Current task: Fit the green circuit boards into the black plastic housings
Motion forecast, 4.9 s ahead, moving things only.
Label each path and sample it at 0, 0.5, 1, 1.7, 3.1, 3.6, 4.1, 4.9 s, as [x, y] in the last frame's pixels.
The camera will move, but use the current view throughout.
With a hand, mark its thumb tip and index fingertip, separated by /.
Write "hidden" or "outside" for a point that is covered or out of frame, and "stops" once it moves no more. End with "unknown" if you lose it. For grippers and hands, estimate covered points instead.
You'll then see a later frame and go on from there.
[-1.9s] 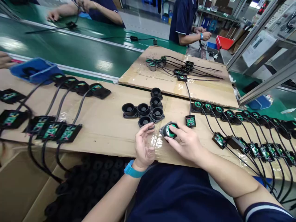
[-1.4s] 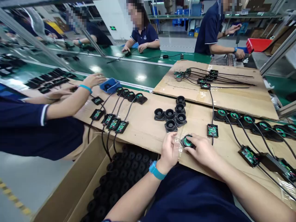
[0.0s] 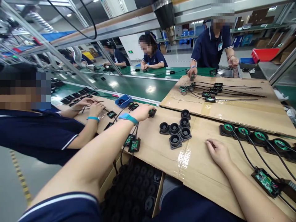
black housing with wired green board: [151, 112] [157, 115] stops
black plastic housing: [164, 128] [164, 128] [164, 128] [165, 130] [191, 158] [197, 151] [191, 154] [194, 160]
round green circuit board with cable and module: hidden hidden hidden [186, 92] [211, 163] [209, 158] [207, 152] [196, 160]
left hand: [149, 113]/[153, 110] [147, 135]/[146, 125] [163, 129]/[159, 121] [166, 129]/[163, 123] [197, 166]/[192, 153] [203, 161]/[197, 148] [197, 159]/[191, 148] [197, 164]/[197, 151]
right hand: [207, 142]/[206, 142] [207, 143]/[205, 142] [195, 106]/[195, 105] [183, 95]/[185, 89] [208, 169]/[209, 168] unknown

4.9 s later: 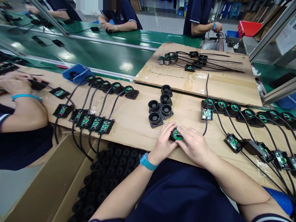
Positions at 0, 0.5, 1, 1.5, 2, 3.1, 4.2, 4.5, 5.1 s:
black plastic housing: [175, 134] [175, 133] [174, 134] [174, 133] [176, 135] [175, 131] [176, 133] [174, 135] [119, 138]
round green circuit board with cable and module: [177, 134] [175, 132] [175, 133] [174, 132] [176, 134] [176, 129] [177, 131] [174, 132] [115, 137]
left hand: [178, 138]/[178, 125] [180, 138]/[177, 124] [181, 139]/[177, 124] [179, 138]/[175, 124] [180, 140]/[177, 126] [182, 144]/[164, 121] [181, 134]/[180, 128] [181, 133]/[179, 129] [119, 148]/[125, 135]
right hand: [178, 139]/[175, 128] [181, 139]/[179, 125] [174, 144]/[170, 131] [178, 143]/[174, 130] [176, 142]/[174, 131] [176, 135]/[177, 127] [185, 140]/[182, 138] [203, 139]/[204, 126] [201, 133]/[201, 125]

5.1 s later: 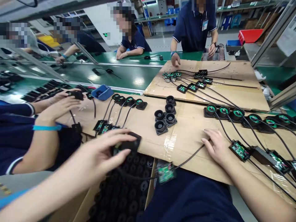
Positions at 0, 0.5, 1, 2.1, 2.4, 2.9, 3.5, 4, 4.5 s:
black plastic housing: [129, 143] [151, 103] [146, 105] stops
round green circuit board with cable and module: [126, 142] [151, 102] [145, 103] stops
black plastic housing: hidden hidden hidden outside outside outside [120, 193] [183, 136] [180, 136]
black plastic housing: hidden hidden hidden hidden hidden hidden [114, 178] [192, 130] [192, 127]
left hand: [128, 151]/[133, 141] [150, 106]/[154, 103] [120, 123]/[117, 114] outside outside outside [113, 190]/[112, 175] [186, 142]/[191, 129] [181, 140]/[179, 138]

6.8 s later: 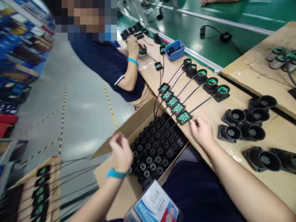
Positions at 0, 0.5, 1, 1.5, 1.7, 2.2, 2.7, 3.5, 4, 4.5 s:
light blue plastic stool: hidden hidden hidden hidden hidden outside outside [186, 195] [181, 185] [176, 176]
right hand: [192, 121]/[191, 123] [198, 153]/[198, 141] [196, 150]/[193, 139] [201, 152]/[202, 140] [202, 153]/[202, 142] [203, 154]/[202, 145] [203, 153]/[202, 143] [202, 164]/[198, 148] unknown

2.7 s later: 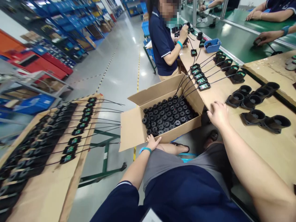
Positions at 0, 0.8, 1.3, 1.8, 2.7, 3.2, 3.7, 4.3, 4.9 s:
black plastic housing: hidden hidden hidden [161, 133] [212, 116] [248, 113] [234, 116] stops
black plastic housing: hidden [144, 121] [144, 121] [144, 121] [144, 121] [144, 121] [144, 120] [145, 119] [178, 116]
black plastic housing: hidden hidden hidden hidden hidden hidden hidden [155, 116] [209, 119]
light blue plastic stool: [186, 157] [179, 155] [177, 147] [175, 141] stops
left hand: [161, 138]/[151, 136] [185, 157]/[184, 157] unknown

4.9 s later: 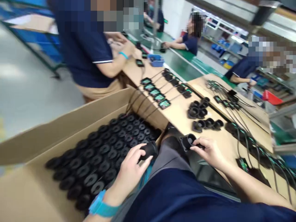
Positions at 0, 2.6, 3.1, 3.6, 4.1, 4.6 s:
left hand: [147, 156]/[145, 158] [100, 205]/[97, 205] [97, 206]/[96, 207] [100, 205]/[98, 209] [99, 204]/[97, 206] [102, 200]/[99, 204]
right hand: [192, 147]/[192, 147] [160, 147]/[161, 142] [153, 139]/[155, 137] [152, 139]/[155, 135] [147, 142]/[146, 138] [146, 146]/[146, 144]

